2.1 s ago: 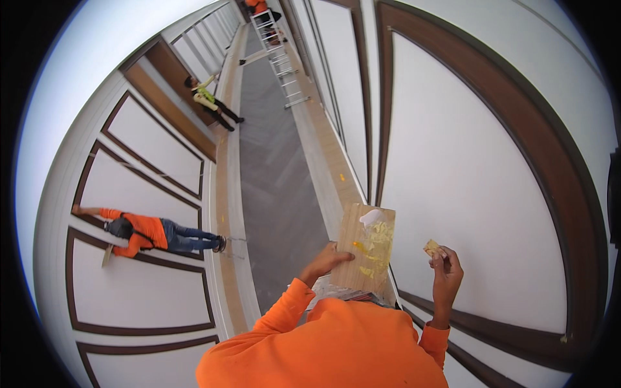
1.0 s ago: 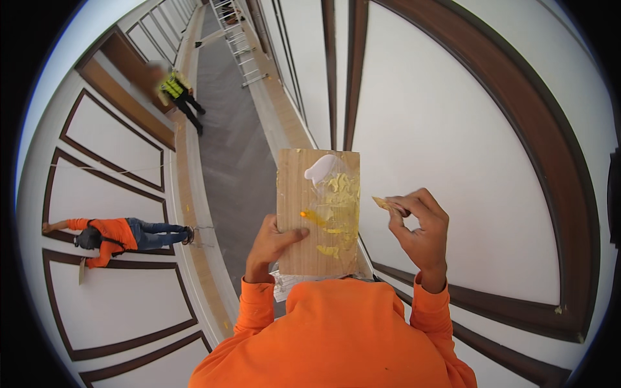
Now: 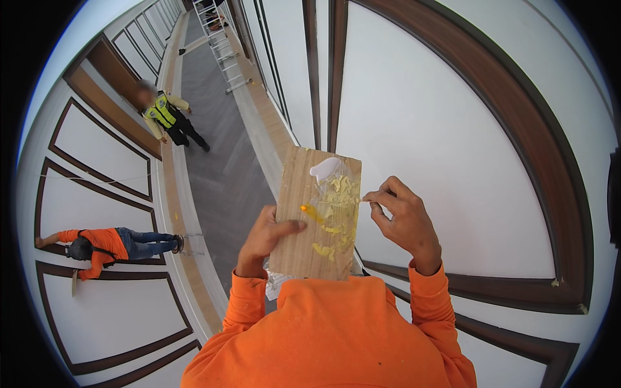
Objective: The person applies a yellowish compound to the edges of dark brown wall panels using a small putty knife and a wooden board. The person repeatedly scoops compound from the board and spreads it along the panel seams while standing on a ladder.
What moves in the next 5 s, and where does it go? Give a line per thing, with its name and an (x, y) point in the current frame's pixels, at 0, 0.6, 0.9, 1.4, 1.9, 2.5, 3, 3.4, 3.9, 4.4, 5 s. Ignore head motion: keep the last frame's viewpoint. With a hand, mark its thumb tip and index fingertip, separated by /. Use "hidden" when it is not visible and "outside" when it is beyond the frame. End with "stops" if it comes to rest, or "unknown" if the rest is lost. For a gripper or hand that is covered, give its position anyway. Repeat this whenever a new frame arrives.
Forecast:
wooden board with yellow compound: (316, 214) (309, 208) (310, 213) (306, 215) (305, 217) (303, 214) (304, 214) (304, 214) (302, 213) (309, 213) (329, 197)
small flat putty scraper: (369, 199) (472, 210) (594, 286) (588, 277) (587, 278) (597, 278) (596, 277) (598, 277) (600, 275) (572, 315) (406, 174)
left hand: (301, 224)/(307, 215) (297, 212)/(301, 209) (296, 216)/(301, 217) (293, 216)/(295, 217) (295, 217)/(297, 219) (291, 217)/(294, 219) (291, 216)/(295, 218) (292, 217)/(296, 219) (291, 216)/(294, 219) (296, 218)/(303, 215) (302, 213)/(313, 207)
right hand: (376, 204)/(369, 199) (483, 228)/(487, 209) (583, 297)/(595, 288) (578, 289)/(594, 284) (575, 294)/(593, 283) unknown

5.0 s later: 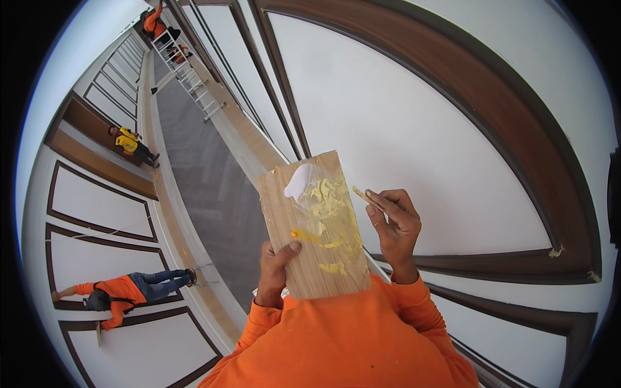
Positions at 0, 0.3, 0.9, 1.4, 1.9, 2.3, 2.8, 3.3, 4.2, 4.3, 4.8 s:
wooden board with yellow compound: (313, 225) (319, 226) (304, 214) (306, 233) stops
small flat putty scraper: (368, 199) (362, 199) (525, 286) (575, 270) (572, 254) (573, 263) (567, 263) (562, 258) (563, 260) (565, 258) (571, 258)
left hand: (294, 244)/(303, 235) (297, 245)/(307, 233) (294, 223)/(302, 219) (297, 234)/(298, 234) stops
right hand: (368, 209)/(369, 193) (364, 212)/(362, 199) (529, 298)/(534, 285) (575, 295)/(584, 272) (575, 273)/(578, 255) (576, 284)/(581, 266) (560, 279)/(576, 262) (554, 278)/(570, 259) (560, 288)/(572, 262) (561, 291)/(573, 264) (568, 286)/(578, 258)

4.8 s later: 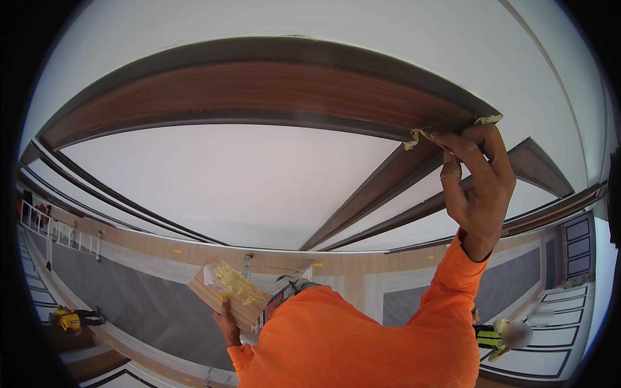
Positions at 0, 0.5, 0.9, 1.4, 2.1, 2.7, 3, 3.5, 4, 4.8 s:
small flat putty scraper: (433, 140) (427, 142) (429, 145) (435, 157) (416, 154) (428, 158) (435, 159) (415, 159) (440, 156) (424, 156)
right hand: (452, 160)/(440, 135) (451, 162)/(436, 138) (448, 160)/(435, 136) (439, 168)/(445, 147) (422, 182)/(426, 156) (432, 179)/(439, 159) (446, 164)/(439, 152) (433, 175)/(429, 156) (445, 163)/(445, 151) (435, 162)/(435, 151)

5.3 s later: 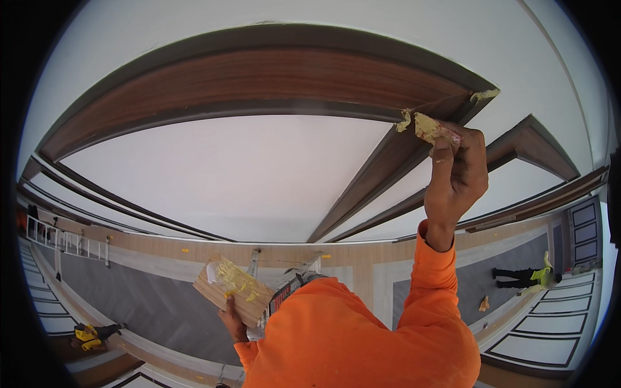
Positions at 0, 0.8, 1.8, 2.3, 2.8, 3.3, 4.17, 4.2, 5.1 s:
small flat putty scraper: (434, 131) (421, 131) (414, 132) (422, 126) (419, 131) (412, 132) (417, 145) (414, 144) (420, 132)
right hand: (438, 141)/(438, 129) (432, 138)/(431, 126) (415, 162)/(421, 137) (431, 146)/(431, 123) (428, 157)/(425, 132) (409, 154)/(416, 138) (420, 159)/(428, 137) (418, 159)/(425, 138) (428, 141)/(426, 130)

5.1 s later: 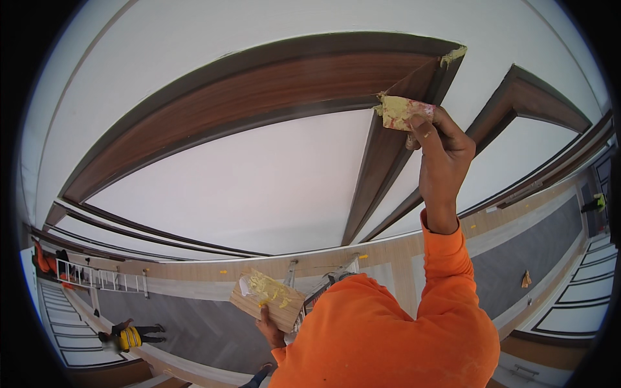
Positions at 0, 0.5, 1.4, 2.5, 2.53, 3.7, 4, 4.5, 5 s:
small flat putty scraper: (405, 113) (407, 109) (397, 110) (397, 116) (396, 117) (402, 113) (392, 117) (390, 112) (404, 110)
right hand: (414, 119)/(410, 109) (419, 112)/(411, 104) (413, 133)/(401, 110) (404, 132)/(403, 117) (404, 133)/(402, 119) (406, 126)/(410, 104) (395, 134)/(399, 113) (387, 137)/(392, 115) (411, 131)/(416, 108)

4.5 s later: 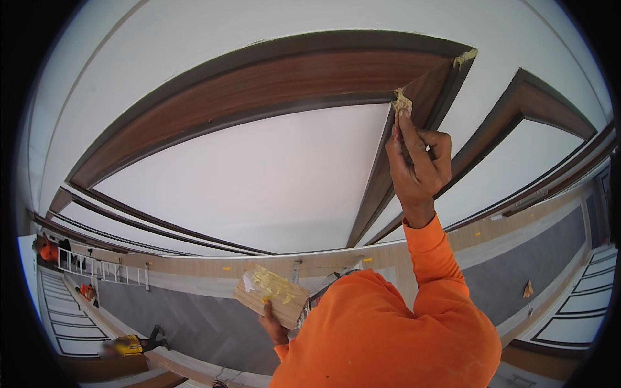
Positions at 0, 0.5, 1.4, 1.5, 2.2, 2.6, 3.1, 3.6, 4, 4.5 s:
wooden board with yellow compound: (272, 295) (272, 295) (273, 294) (273, 294) (273, 295) (271, 295) (270, 294) (271, 294) (287, 277) (284, 274)
small flat putty scraper: (402, 110) (416, 108) (415, 108) (412, 112) (427, 109) (435, 131) (402, 166) (347, 190) (341, 208) (293, 224)
left hand: (267, 302)/(271, 297) (268, 302)/(271, 297) (269, 302)/(272, 297) (269, 302)/(272, 297) (268, 302)/(271, 297) (267, 302)/(271, 297) (266, 301)/(270, 297) (268, 299)/(271, 295) (286, 283)/(288, 282) (285, 281)/(287, 281)
right hand: (398, 135)/(404, 113) (422, 130)/(427, 107) (423, 131)/(420, 105) (420, 133)/(417, 106) (432, 134)/(437, 111) (444, 142)/(444, 136) (410, 169)/(406, 164) (359, 190)/(358, 183) (347, 206)/(345, 204) (297, 218)/(297, 219)

